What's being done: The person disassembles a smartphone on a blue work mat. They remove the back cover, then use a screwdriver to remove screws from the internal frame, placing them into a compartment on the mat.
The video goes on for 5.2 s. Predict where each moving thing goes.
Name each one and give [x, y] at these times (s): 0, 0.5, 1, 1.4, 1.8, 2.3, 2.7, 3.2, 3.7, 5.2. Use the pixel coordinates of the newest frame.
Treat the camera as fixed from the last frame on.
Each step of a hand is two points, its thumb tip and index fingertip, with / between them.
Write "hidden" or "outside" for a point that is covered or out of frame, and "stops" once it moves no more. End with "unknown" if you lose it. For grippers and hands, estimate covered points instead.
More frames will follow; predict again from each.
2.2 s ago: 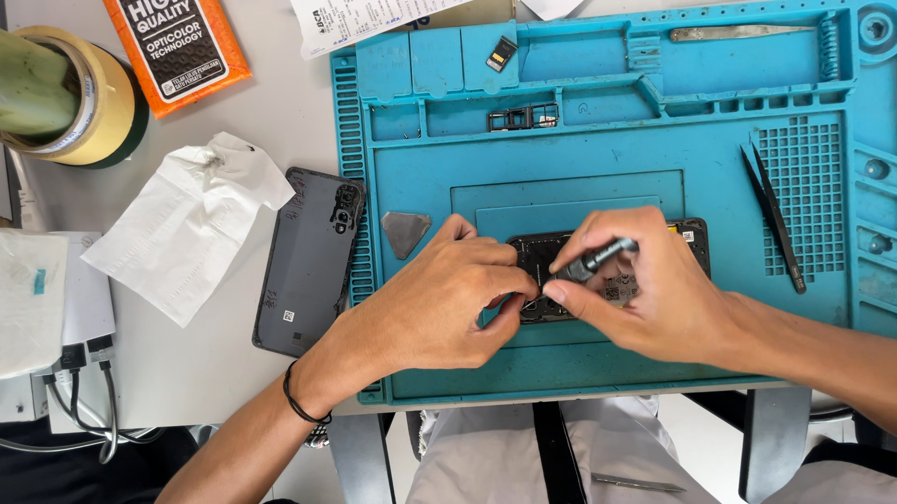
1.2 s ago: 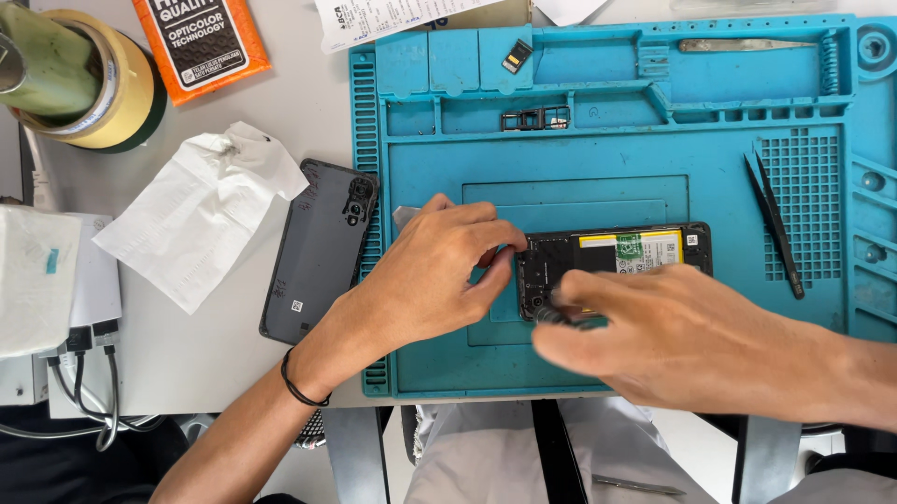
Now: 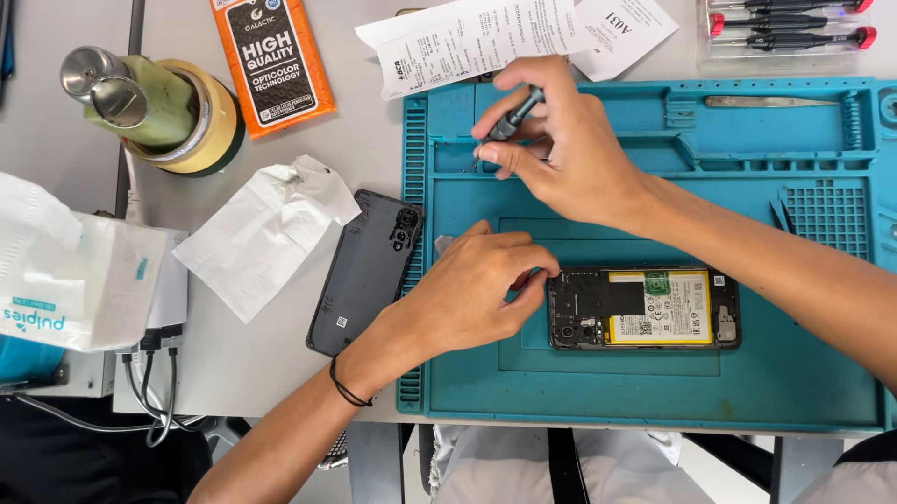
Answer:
dark precision screwdriver: [507, 123] [621, 171] [639, 287] [636, 289] [628, 322] [605, 363] [601, 362] [597, 351] [619, 157] [667, 237]
left hand: [540, 277]/[552, 282] [539, 277]/[550, 282] [562, 321]/[584, 330] [562, 323]/[582, 334] [558, 307]/[581, 316] [537, 278]/[566, 287] [526, 282]/[562, 286] [523, 273]/[556, 271] [516, 271]/[551, 269] [571, 268]/[575, 256]
right hand: [482, 154]/[502, 91] [581, 201]/[621, 126] [609, 318]/[636, 258] [606, 319]/[632, 261] [596, 339]/[595, 322] [654, 366]/[609, 383] [635, 371]/[595, 382] [645, 382]/[593, 384] [569, 187]/[618, 104] [631, 258]/[698, 211]

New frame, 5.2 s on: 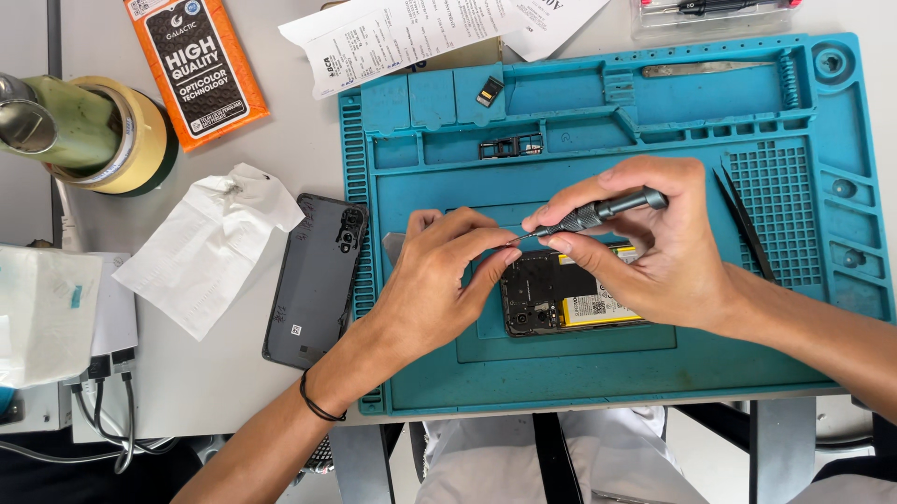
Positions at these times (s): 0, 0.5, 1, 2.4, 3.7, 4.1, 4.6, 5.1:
dark precision screwdriver: [589, 217] [598, 275] [591, 259] [569, 274] [528, 310] [534, 305] [587, 253] [599, 258]
left hand: [513, 255]/[517, 243] [502, 246]/[509, 249] [513, 262]/[516, 262] [506, 281]/[513, 288] [488, 253]/[485, 254] [478, 238]/[476, 244] [518, 284]/[520, 276] [524, 283]/[526, 273]
right hand: [561, 241]/[611, 188] [571, 304]/[611, 239] [562, 294]/[604, 225] [560, 297]/[587, 255] [554, 324]/[531, 330] [603, 304]/[521, 330] [561, 285]/[597, 204] [572, 289]/[613, 222]

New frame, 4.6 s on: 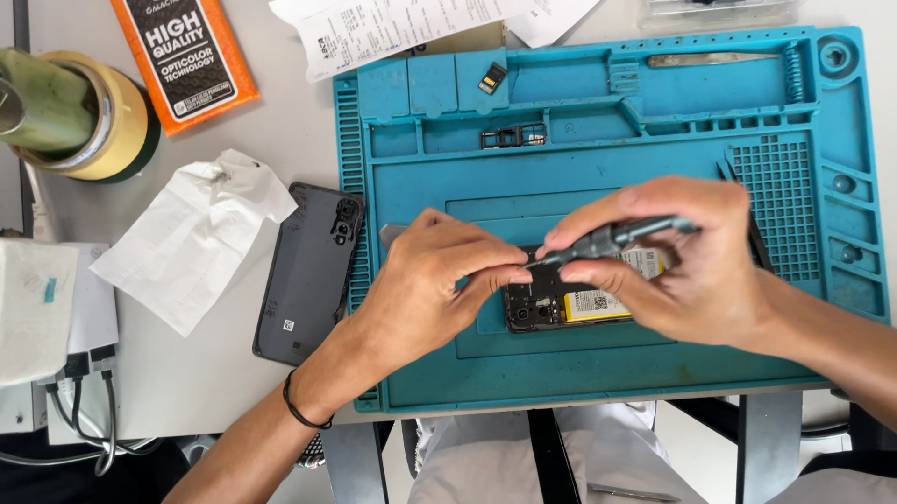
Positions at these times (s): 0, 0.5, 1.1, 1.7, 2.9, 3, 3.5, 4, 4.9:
dark precision screwdriver: [600, 244] [613, 249] [621, 252] [719, 195] [691, 250] [687, 254] [662, 269] [683, 241] [674, 211]
opened smartphone with exposed battery: [596, 288] [596, 288] [596, 288] [611, 286] [532, 294] stops
left hand: [523, 275]/[525, 267] [529, 275]/[532, 264] [530, 270]/[533, 267] [557, 291]/[547, 220] [482, 349]/[515, 252] [484, 349]/[515, 252] [486, 348]/[516, 256] [490, 345]/[516, 253] [564, 370]/[599, 240]
right hand: [570, 277]/[614, 193] [581, 281]/[631, 212] [587, 281]/[649, 217] [671, 236]/[793, 148] [653, 273]/[707, 201] [653, 279]/[701, 207] [636, 296]/[667, 245] [666, 279]/[699, 190] [636, 251]/[696, 170]

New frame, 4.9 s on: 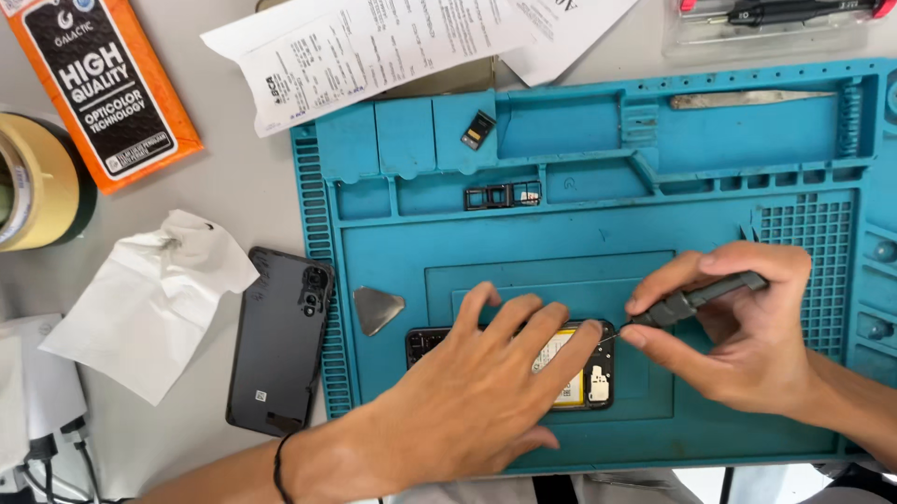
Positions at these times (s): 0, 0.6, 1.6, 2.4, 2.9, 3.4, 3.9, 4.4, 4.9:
dark precision screwdriver: [678, 307] [671, 303] [666, 300] [671, 309] [672, 311] [671, 303] [673, 313] [658, 377] [638, 368]
left hand: [548, 452]/[591, 329] [549, 430]/[592, 339] [549, 428]/[588, 345] [553, 428]/[587, 343] [553, 430]/[588, 341] [550, 435]/[588, 338] [517, 329]/[548, 302] [488, 306]/[523, 309] [488, 302]/[525, 300]
right hand: [632, 338]/[709, 269] [622, 330]/[687, 263] [615, 321]/[684, 259] [620, 334]/[701, 280] [624, 341]/[705, 277] [640, 337]/[699, 273] [633, 344]/[707, 291] [644, 395]/[656, 387] [650, 380]/[628, 371]

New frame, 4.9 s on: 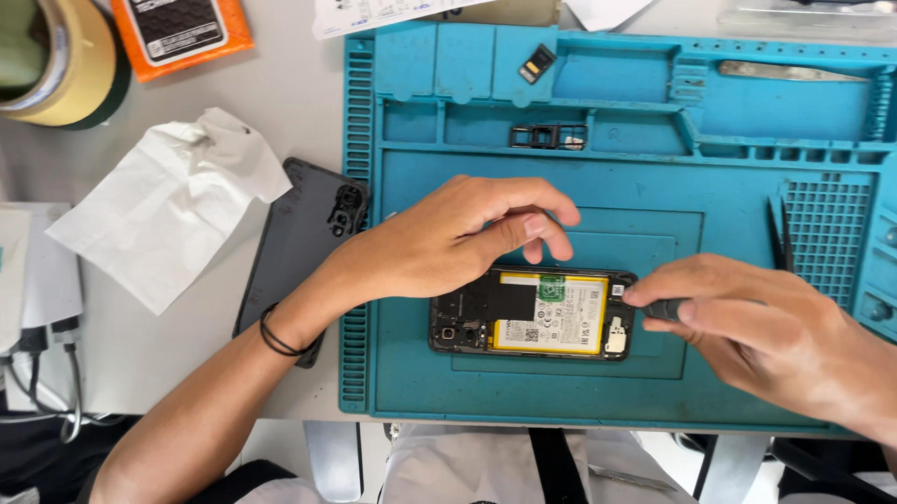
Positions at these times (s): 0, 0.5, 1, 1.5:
right hand: [673, 332]/[670, 301] [645, 357]/[683, 347] [652, 355]/[684, 339] [662, 338]/[683, 349]

